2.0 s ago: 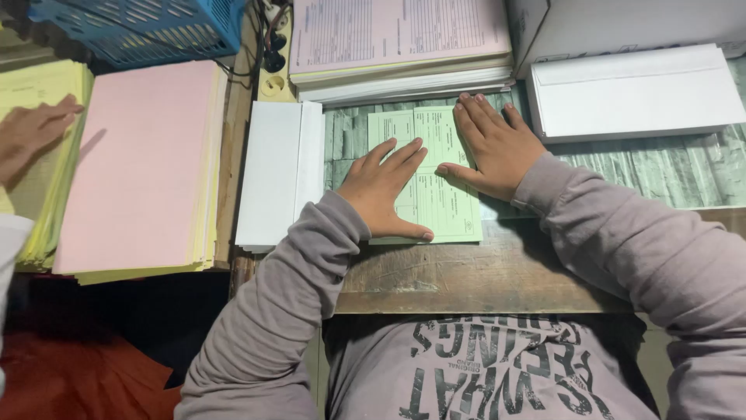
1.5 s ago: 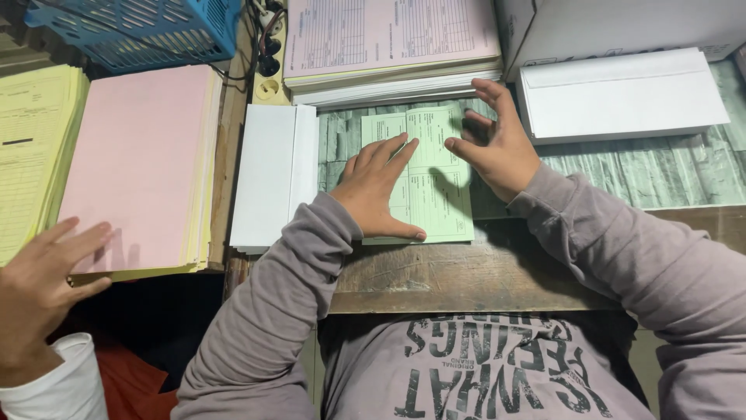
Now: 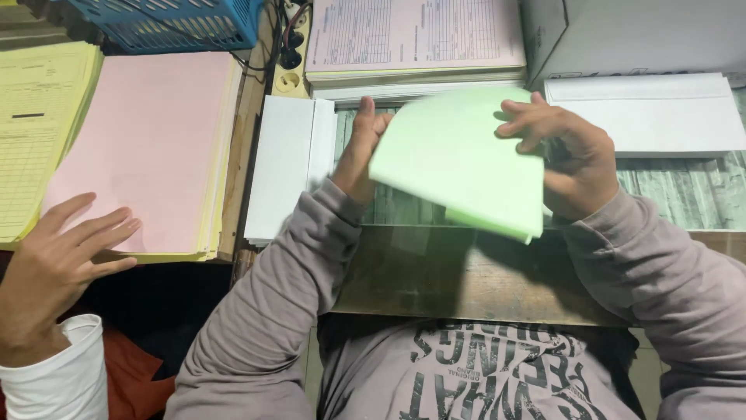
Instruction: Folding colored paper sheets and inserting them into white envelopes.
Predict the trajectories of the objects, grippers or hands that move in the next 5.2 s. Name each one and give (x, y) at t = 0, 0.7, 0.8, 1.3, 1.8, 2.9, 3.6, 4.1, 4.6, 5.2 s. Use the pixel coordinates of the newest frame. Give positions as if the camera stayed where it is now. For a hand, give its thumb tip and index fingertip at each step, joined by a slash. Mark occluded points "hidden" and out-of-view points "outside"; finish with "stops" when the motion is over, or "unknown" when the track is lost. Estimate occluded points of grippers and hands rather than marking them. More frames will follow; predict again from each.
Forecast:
green printed paper sheet: (464, 161) (440, 192) (446, 191) (460, 189) (463, 195) stops
left hand: (363, 101)/(416, 125) (419, 170)/(394, 135) (430, 148)/(400, 142) (454, 199)/(464, 171) (464, 217)/(470, 170) (464, 222)/(472, 173) (466, 225)/(472, 173) (468, 229)/(473, 174) (471, 262)/(471, 172) (469, 262)/(474, 172)
right hand: (509, 166)/(525, 149) (468, 216)/(466, 170) (471, 215)/(466, 170) (481, 219)/(474, 172) (479, 227)/(481, 145) (481, 231)/(479, 150) (480, 231)/(481, 143) (480, 230)/(479, 144) (482, 247)/(470, 150) (484, 247)/(472, 153)

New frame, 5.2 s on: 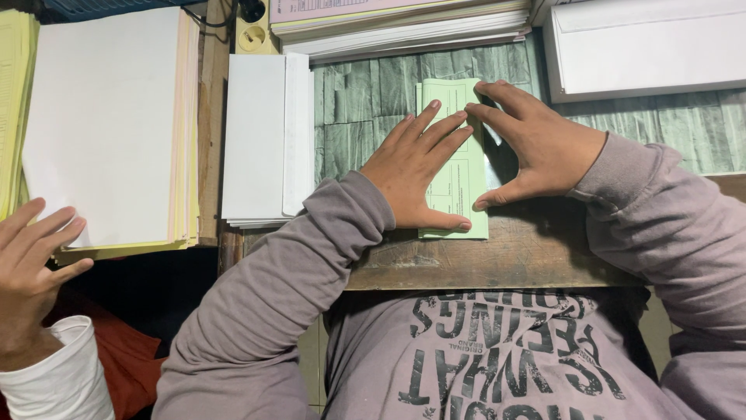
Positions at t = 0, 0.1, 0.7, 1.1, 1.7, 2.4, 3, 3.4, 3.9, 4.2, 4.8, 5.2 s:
green printed paper sheet: (452, 159) (452, 159) (449, 158) (452, 162) (457, 166) (458, 160) (457, 204) stops
white envelope: (657, 43) (657, 43) (657, 43) (657, 43) (657, 43) (672, 34) (486, 104) (476, 123) (488, 123) (467, 112) (462, 128) (458, 135)
left hand: (468, 230)/(471, 127) (468, 230)/(470, 126) (470, 228)/(466, 131) (471, 250)/(451, 154) (461, 198)/(454, 178) (465, 153)/(446, 162) (479, 186)/(484, 125) (465, 144)/(469, 118) (448, 116)/(444, 74) (420, 91)/(408, 52) (482, 138)/(374, 30) (488, 169)/(415, 40)
right hand: (484, 211)/(467, 105) (485, 211)/(467, 107) (465, 163)/(463, 102) (433, 144)/(413, 95) (439, 148)/(418, 89) (649, 87)/(636, 45) (468, 151)/(474, 144) (485, 164)/(520, 33) (522, 118)/(490, 74) (509, 120)/(507, 114) (478, 140)/(481, 90) (470, 142)/(479, 96)

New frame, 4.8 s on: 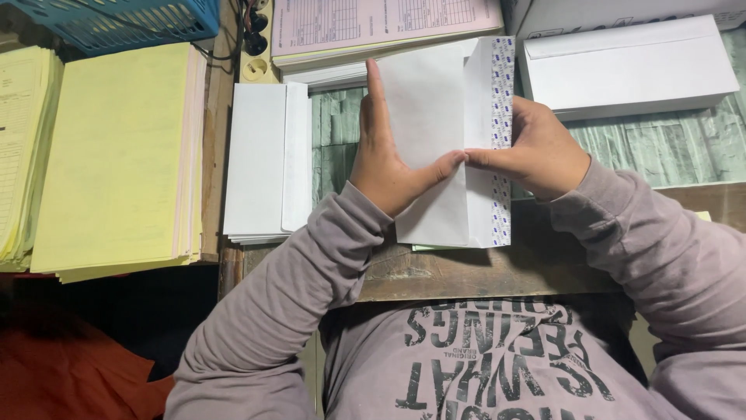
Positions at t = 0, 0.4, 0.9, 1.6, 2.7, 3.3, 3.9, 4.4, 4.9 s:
green printed paper sheet: (434, 247) (434, 247) (434, 247) (452, 212) (497, 178) (564, 104) (498, 109) (496, 109) (476, 119)
white envelope: (444, 146) (441, 152) (412, 129) (403, 125) (374, 109) (393, 116) (396, 120) stops
left hand: (462, 154)/(363, 62) (470, 183)/(400, 71) (390, 129)/(373, 62) (399, 129)/(380, 70) (380, 111)/(316, 59) (408, 124)/(334, 64) (412, 130)/(344, 62) (415, 131)/(341, 62) (429, 133)/(346, 62)
right hand: (460, 157)/(462, 113) (453, 159)/(459, 118) (481, 120)/(449, 141) (451, 214)/(438, 165) (489, 233)/(487, 152) (605, 98)/(500, 48) (493, 129)/(483, 96) (501, 129)/(484, 109) (473, 134)/(465, 107)

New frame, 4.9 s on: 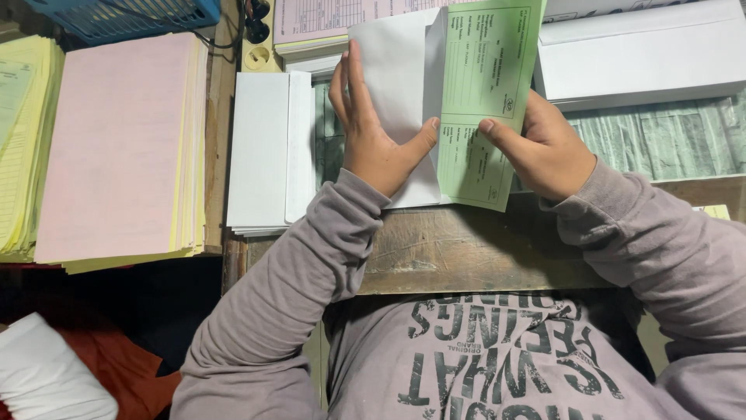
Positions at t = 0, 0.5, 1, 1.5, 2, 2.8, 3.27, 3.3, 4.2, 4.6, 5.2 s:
white envelope: (406, 111) (418, 112) (441, 113) (453, 127) (436, 112) (413, 79) (278, 146) (278, 147) (268, 148) stops
pink printed paper sheet: (356, 12) (356, 12) (356, 12) (356, 12) (356, 12) (356, 12) (356, 12) (356, 12) outside stops
left hand: (436, 123)/(351, 49) (455, 132)/(364, 47) (415, 113)/(371, 51) (443, 127)/(406, 57) (422, 115)/(376, 58) (431, 150)/(377, 44) (313, 164)/(266, 116) (313, 164)/(266, 116) (326, 144)/(288, 101) (334, 148)/(301, 105) (345, 152)/(318, 110)
right hand: (482, 123)/(474, 96) (481, 130)/(474, 119) (479, 128)/(471, 99) (475, 133)/(449, 109) (504, 96)/(528, 50) (489, 159)/(437, 122) (461, 111)/(431, 93) (456, 107)/(429, 91) (456, 14)/(449, 13) (462, 11)/(452, 4) (458, 21)/(446, 7)

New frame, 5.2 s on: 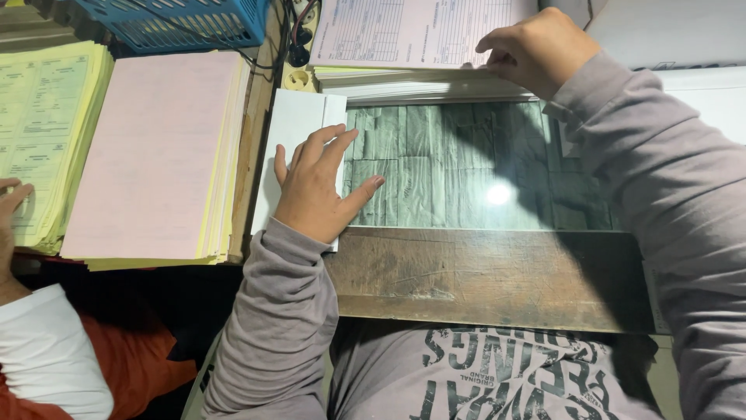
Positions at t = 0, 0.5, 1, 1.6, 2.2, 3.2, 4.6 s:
pink printed paper sheet: (424, 29) (419, 28) (469, 78) (380, 103) (513, 212) (495, 240) (456, 209)
left hand: (379, 180)/(356, 138) (383, 180)/(360, 139) (404, 187)/(379, 132) (370, 176)/(368, 222) (462, 283)/(513, 246) (483, 273)/(493, 197) (461, 236)/(445, 156)
right hand: (493, 65)/(483, 52) (496, 68)/(486, 58) (451, 167)/(448, 148) (477, 227)/(461, 181) (615, 150)/(555, 152) (591, 230)/(627, 200) (514, 209)/(513, 183)

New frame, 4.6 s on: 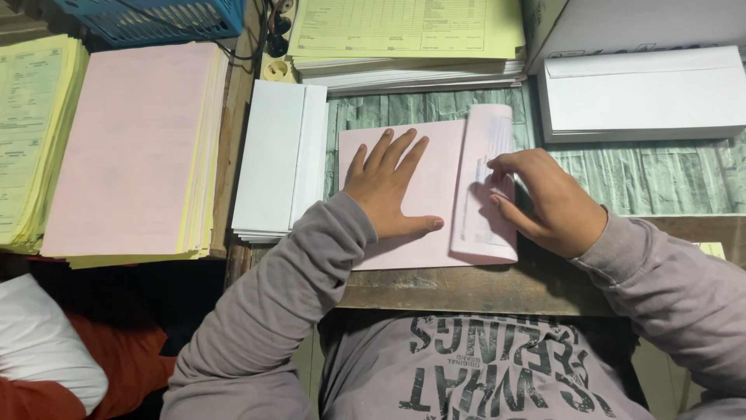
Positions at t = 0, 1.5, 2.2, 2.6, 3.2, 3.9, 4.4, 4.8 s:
left hand: (441, 223)/(425, 144) (437, 214)/(441, 147) (458, 227)/(456, 155) (458, 228)/(455, 155) (457, 224)/(454, 153) (460, 237)/(455, 154) stops
right hand: (494, 195)/(492, 169) (470, 224)/(458, 194) (466, 227)/(456, 195) (476, 205)/(473, 163) (477, 218)/(471, 165) (476, 222)/(468, 162) (500, 306)/(499, 227) (470, 203)/(496, 138)

